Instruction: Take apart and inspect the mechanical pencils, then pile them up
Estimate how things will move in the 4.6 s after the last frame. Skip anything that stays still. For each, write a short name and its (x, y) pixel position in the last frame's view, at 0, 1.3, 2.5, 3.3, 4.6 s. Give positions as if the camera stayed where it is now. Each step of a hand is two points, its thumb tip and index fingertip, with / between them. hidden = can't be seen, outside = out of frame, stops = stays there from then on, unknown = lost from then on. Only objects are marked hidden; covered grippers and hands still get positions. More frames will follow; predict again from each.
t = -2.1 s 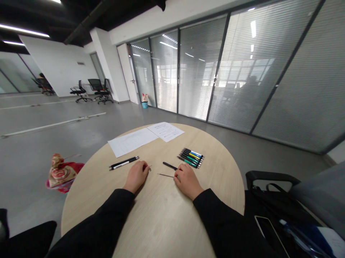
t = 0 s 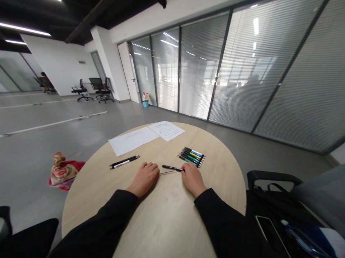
black mechanical pencil barrel: (172, 168) (177, 162) (169, 169) stops
thin pencil refill tube: (166, 172) (157, 160) hidden hidden hidden
left hand: (159, 172)/(158, 176) (150, 162)/(150, 164) (157, 168)/(157, 167) (157, 167)/(155, 171) (158, 168)/(155, 173)

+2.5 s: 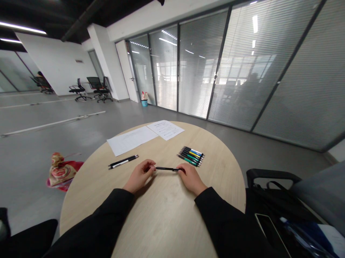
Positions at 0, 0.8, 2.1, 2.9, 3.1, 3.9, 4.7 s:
black mechanical pencil barrel: (168, 168) (169, 167) (168, 168) (172, 163) (172, 163) (172, 164) (170, 165)
left hand: (156, 168)/(156, 166) (156, 167)/(154, 170) (157, 167)/(154, 173) (145, 164)/(147, 164) (149, 167)/(149, 167) (149, 167)/(149, 171) (149, 166)/(150, 167)

